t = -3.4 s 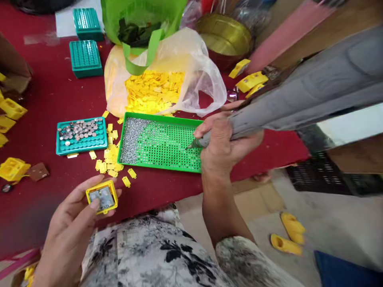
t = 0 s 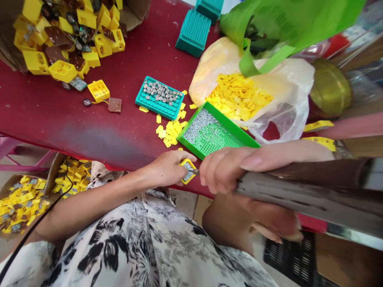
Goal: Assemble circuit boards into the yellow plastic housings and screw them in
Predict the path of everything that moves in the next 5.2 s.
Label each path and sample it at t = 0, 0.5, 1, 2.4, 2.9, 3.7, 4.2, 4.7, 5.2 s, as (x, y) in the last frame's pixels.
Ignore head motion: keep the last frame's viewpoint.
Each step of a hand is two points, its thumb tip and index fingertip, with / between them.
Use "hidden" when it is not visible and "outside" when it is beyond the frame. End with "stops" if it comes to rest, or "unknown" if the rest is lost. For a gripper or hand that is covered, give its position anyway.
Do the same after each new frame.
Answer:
yellow plastic housing with fitted circuit board: (188, 171) (124, 154) (117, 150) (130, 136) (127, 136) (124, 137) (124, 134) stops
left hand: (188, 174)/(202, 168) (124, 146)/(132, 138) (114, 140)/(129, 138) (124, 127)/(133, 125) (124, 127)/(132, 125) (120, 128)/(127, 124) (118, 127)/(125, 121) stops

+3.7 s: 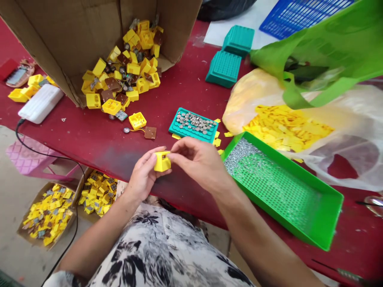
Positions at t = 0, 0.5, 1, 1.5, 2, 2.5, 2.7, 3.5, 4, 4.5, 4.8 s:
yellow plastic housing with fitted circuit board: (162, 162) (162, 158) (161, 158) (161, 158) (163, 158) (162, 159) (162, 160) (165, 161) (166, 162) (171, 162) (179, 168)
left hand: (159, 153)/(165, 149) (156, 151)/(163, 146) (156, 150)/(163, 146) (157, 150)/(164, 146) (161, 153)/(165, 147) (160, 153)/(164, 148) (160, 152)/(165, 148) (162, 153)/(168, 149) (164, 154)/(172, 151) (176, 156)/(177, 151) (187, 164)/(185, 158)
right hand: (170, 153)/(172, 154) (181, 125)/(177, 127) (187, 122)/(184, 123) (180, 129)/(176, 131) (168, 155)/(167, 159) (167, 155)/(159, 153) (167, 156)/(165, 152) (169, 156)/(168, 151) (162, 158)/(172, 153) (190, 166)/(191, 163) (191, 165)/(192, 170)

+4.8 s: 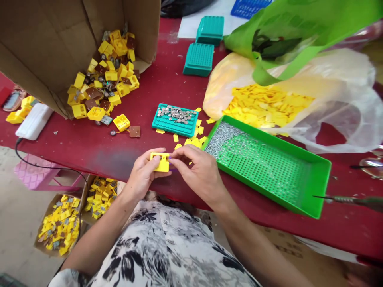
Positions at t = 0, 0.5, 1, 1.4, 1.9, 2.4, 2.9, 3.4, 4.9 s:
yellow plastic housing with fitted circuit board: (160, 162) (158, 163) (146, 158) (149, 158) (153, 157) (162, 157) (160, 158) (157, 159) (208, 164)
small yellow battery cover: hidden hidden hidden hidden (174, 144) (163, 153) (161, 155) (158, 156) (210, 162)
left hand: (164, 156)/(165, 151) (164, 158)/(164, 153) (144, 152)/(148, 146) (146, 152)/(151, 143) (152, 151)/(154, 144) (156, 149)/(162, 145) (155, 148)/(161, 144) (160, 153)/(161, 150) (218, 169)/(208, 155)
right hand: (172, 157)/(172, 161) (168, 157)/(170, 163) (176, 137)/(179, 140) (178, 143)/(173, 141) (173, 141)/(166, 140) (166, 150)/(167, 151) (163, 152)/(165, 154) (166, 152)/(163, 152) unknown

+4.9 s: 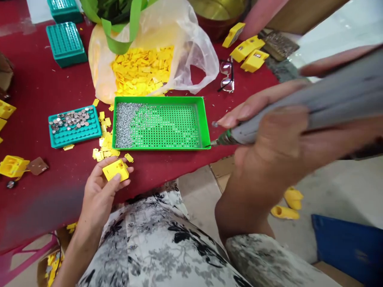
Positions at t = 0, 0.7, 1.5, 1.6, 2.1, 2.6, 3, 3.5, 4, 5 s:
yellow plastic housing with fitted circuit board: (116, 171) (120, 170) (119, 171) (118, 170) (119, 170) (131, 176) (124, 175) (128, 156) (134, 161) (134, 160)
grey electric screwdriver: hidden (277, 91) (271, 95) (271, 94) (268, 95) (179, 136) hidden hidden hidden hidden
left hand: (123, 173)/(116, 160) (128, 172)/(121, 159) (127, 172)/(119, 159) (126, 172)/(119, 159) (127, 171)/(120, 159) (139, 171)/(139, 163) (131, 166)/(135, 165) (131, 144)/(135, 144) (142, 148)/(143, 148) (138, 157)/(144, 155)

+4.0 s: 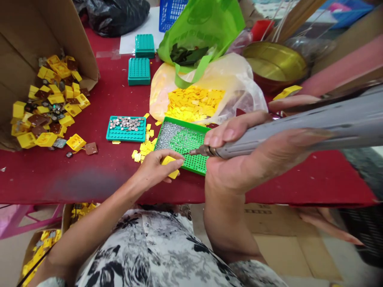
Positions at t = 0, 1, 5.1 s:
grey electric screwdriver: (287, 132) (273, 143) hidden
left hand: (183, 159)/(182, 159) (176, 164)/(181, 165) (70, 225)/(82, 225)
right hand: (308, 130)/(273, 112) (280, 151)/(249, 128) unknown

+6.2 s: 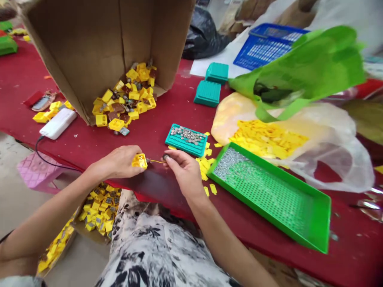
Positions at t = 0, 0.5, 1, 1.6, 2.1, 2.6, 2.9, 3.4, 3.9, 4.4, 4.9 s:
yellow plastic housing with wires: (139, 162) (144, 179) (151, 186) (163, 179) (172, 180) (171, 183) (173, 186) (180, 197) (176, 204) (170, 194) (167, 187)
brown circuit board: (152, 163) (153, 171) (157, 175) (162, 164) (165, 164) (169, 169) (171, 170) (181, 175) (180, 177) (171, 167) (164, 196)
left hand: (143, 167)/(141, 157) (153, 184)/(149, 173) (153, 184)/(150, 175) (155, 171)/(166, 174) (174, 181)/(172, 170) (177, 180)/(176, 175) (185, 185)/(177, 177) (193, 198)/(187, 186) (186, 206)/(184, 191) (183, 194)/(177, 185) (166, 181)/(173, 178)
right hand: (166, 156)/(162, 153) (172, 175)/(165, 172) (178, 184)/(171, 181) (182, 172)/(180, 171) (178, 185)/(175, 184) (180, 187)/(174, 190) (195, 183)/(188, 178) (192, 177)/(185, 171) (163, 174)/(173, 179) (175, 161)/(170, 159) (175, 197)/(168, 196)

